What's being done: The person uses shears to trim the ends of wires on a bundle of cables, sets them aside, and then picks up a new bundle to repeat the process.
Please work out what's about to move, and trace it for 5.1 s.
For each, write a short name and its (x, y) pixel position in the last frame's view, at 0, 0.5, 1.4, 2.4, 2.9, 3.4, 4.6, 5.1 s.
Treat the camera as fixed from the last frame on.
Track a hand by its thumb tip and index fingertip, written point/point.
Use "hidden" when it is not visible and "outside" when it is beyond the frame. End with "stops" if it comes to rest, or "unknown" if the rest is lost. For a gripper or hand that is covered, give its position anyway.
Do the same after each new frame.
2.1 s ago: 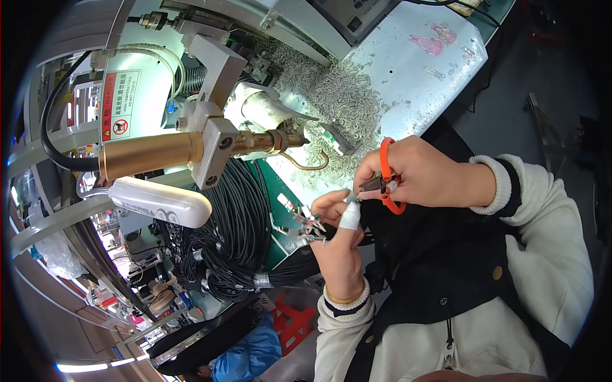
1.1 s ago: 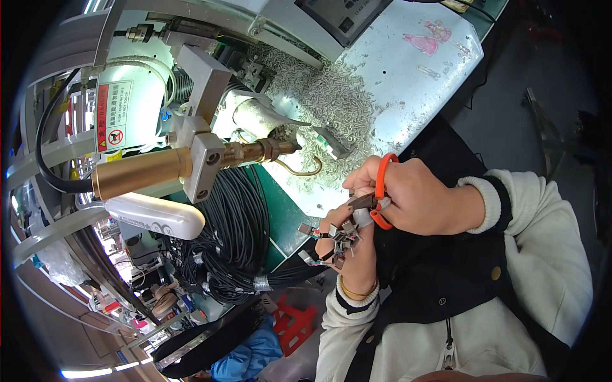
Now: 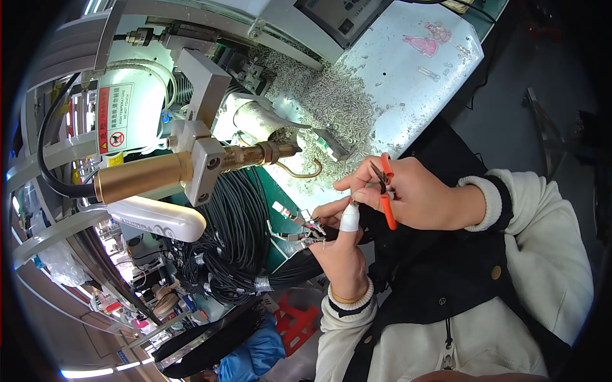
orange-handled shears: (385, 188) (374, 205) (328, 132) (377, 183) (379, 188) (390, 212) (384, 203) (375, 205)
bundle of black cables with metal connectors: (314, 232) (305, 237) (283, 260) (315, 224) (329, 236) (309, 241) (307, 245) (304, 231)
left hand: (352, 208)/(339, 203) (341, 212)/(333, 207) (310, 161)/(313, 161) (343, 204)/(339, 189) (357, 224)/(357, 207) (348, 226)/(343, 217) (342, 221)/(333, 214) (332, 212)/(328, 205)
right hand: (361, 197)/(364, 189) (375, 219)/(392, 200) (327, 145)/(335, 140) (356, 180)/(356, 166) (369, 204)/(365, 196) (372, 207)/(363, 203) (376, 224)/(381, 202) (369, 219)/(386, 205)

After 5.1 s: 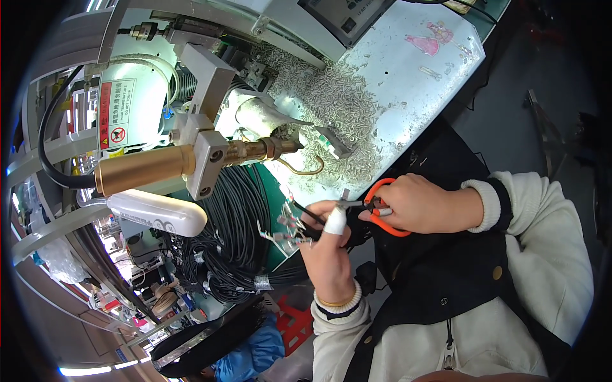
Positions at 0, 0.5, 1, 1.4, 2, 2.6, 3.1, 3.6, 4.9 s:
orange-handled shears: (376, 205) (330, 126) (323, 126) (324, 126) (362, 148) (381, 169) (407, 217) (385, 220) (377, 203)
bundle of black cables with metal connectors: (304, 230) (281, 269) (271, 262) (275, 265) (305, 222) (326, 237) (328, 247) (343, 243) (308, 224)
left hand: (333, 211)/(328, 204) (309, 161)/(310, 154) (310, 162)/(312, 156) (313, 163)/(310, 158) (333, 200)/(337, 192) (359, 211)/(356, 200) (357, 212)/(346, 206) (360, 213)/(348, 208) (336, 204)/(329, 197)
right hand: (369, 218)/(387, 205) (331, 137)/(340, 136) (324, 141)/(329, 139) (325, 141)/(330, 139) (353, 153)/(361, 134) (368, 191)/(372, 193) (381, 199)/(371, 196) (371, 204)/(369, 198) (373, 213)/(393, 204)

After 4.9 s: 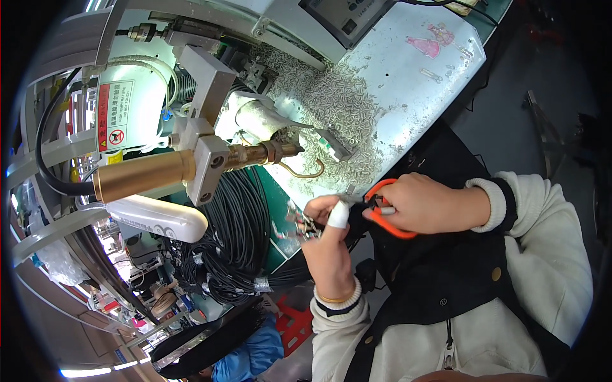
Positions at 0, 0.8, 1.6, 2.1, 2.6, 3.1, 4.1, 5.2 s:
orange-handled shears: (377, 205) (326, 128) (365, 136) (400, 216) (383, 186) (396, 220) (376, 211) (327, 133)
bundle of black cables with metal connectors: (308, 226) (276, 265) (301, 219) (320, 239) (320, 239) (321, 237) (312, 238) (280, 261)
left hand: (336, 207)/(329, 199) (312, 163)/(313, 159) (333, 196)/(330, 185) (351, 222)/(351, 210) (355, 214)/(347, 205) (357, 218)/(348, 210) (344, 215)/(336, 209) (314, 164)/(312, 161)
right hand: (373, 215)/(393, 206) (325, 145)/(334, 141) (359, 158)/(362, 142) (368, 196)/(356, 186) (375, 203)/(368, 196) (376, 211)/(367, 200) (378, 227)/(400, 209) (326, 146)/(339, 142)

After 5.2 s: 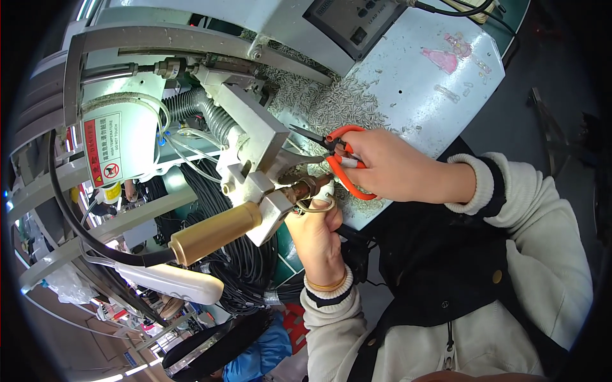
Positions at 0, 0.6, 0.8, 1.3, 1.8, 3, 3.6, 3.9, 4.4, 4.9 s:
orange-handled shears: (337, 154) (386, 150) (364, 233) (414, 249) (401, 232) (391, 207) (336, 152) (336, 153) (353, 168) (388, 211)
bundle of black cables with metal connectors: (292, 286) (313, 243) (353, 258) (332, 261) (333, 252) (306, 225) (285, 293) (286, 290) (300, 221) (318, 262)
left hand: (323, 188)/(321, 182) (342, 219)/(342, 204) (374, 233)/(375, 215) (361, 242)/(359, 228) (369, 235)/(362, 225) (334, 211)/(332, 207) (320, 185)/(320, 178) (323, 187)/(318, 180) (332, 204)/(327, 191) (345, 229)/(334, 216)
right hand: (336, 169)/(348, 162) (377, 159)/(384, 150) (368, 218)/(358, 203) (385, 234)/(376, 234) (391, 225)/(382, 218) (378, 222)/(395, 216) (337, 169)/(347, 158) (337, 170)/(344, 155) (346, 181)/(355, 175) (367, 225)/(376, 225)

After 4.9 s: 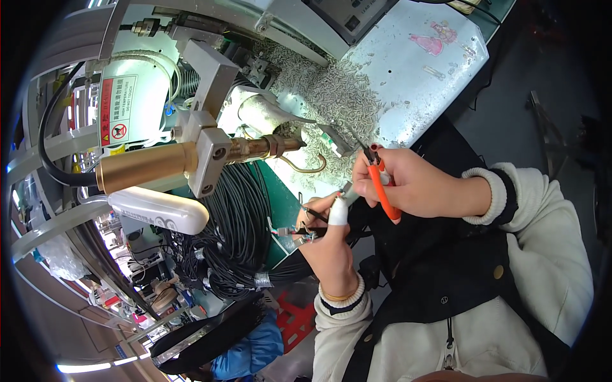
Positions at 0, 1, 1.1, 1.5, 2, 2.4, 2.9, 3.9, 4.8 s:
orange-handled shears: (379, 178) (327, 125) (328, 125) (329, 124) (372, 170) (395, 219) (385, 175) (384, 200) (331, 122)
bundle of black cables with metal connectors: (310, 230) (278, 261) (278, 260) (279, 264) (328, 234) (318, 243) (339, 246) (317, 243) (284, 261)
left hand: (338, 201)/(327, 189) (316, 157)/(311, 152) (318, 156)/(312, 151) (314, 160)/(316, 156) (355, 207)/(354, 190) (352, 211)/(343, 204) (363, 216)/(358, 206) (348, 211)/(341, 205) (314, 155)/(315, 151)
right hand: (358, 189)/(367, 193) (329, 140)/(340, 131) (329, 140)/(341, 131) (329, 139)/(339, 130) (363, 167)/(365, 152) (380, 198)/(363, 187) (382, 195)/(373, 185) (375, 216)/(389, 201) (333, 137)/(341, 135)

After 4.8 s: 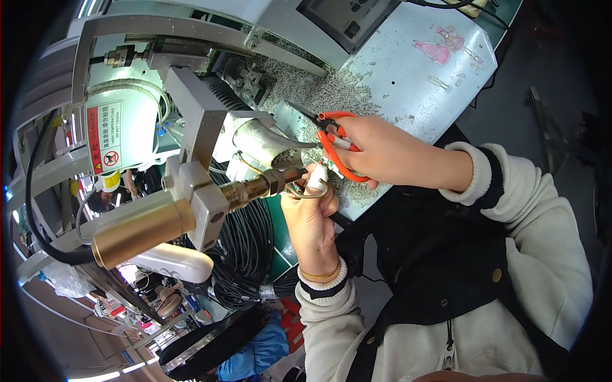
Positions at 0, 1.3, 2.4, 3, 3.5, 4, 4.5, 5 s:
orange-handled shears: (331, 138) (372, 203) (400, 230) (412, 241) (415, 243) (422, 249) (384, 222) (358, 149)
bundle of black cables with metal connectors: (289, 281) (329, 236) (330, 260) (330, 260) (334, 266) (332, 261) (328, 265) (291, 283)
left hand: (314, 173)/(316, 168) (350, 218)/(349, 200) (361, 227)/(348, 220) (360, 237)/(351, 225) (368, 236)/(355, 229) (363, 243)/(356, 231) (360, 234)/(348, 228) (317, 177)/(317, 173)
right hand: (334, 154)/(342, 150) (364, 198)/(361, 180) (382, 219)/(379, 219) (379, 220)/(374, 221) (389, 221)/(380, 224) (390, 222)/(386, 226) (386, 236)/(403, 214) (352, 161)/(367, 155)

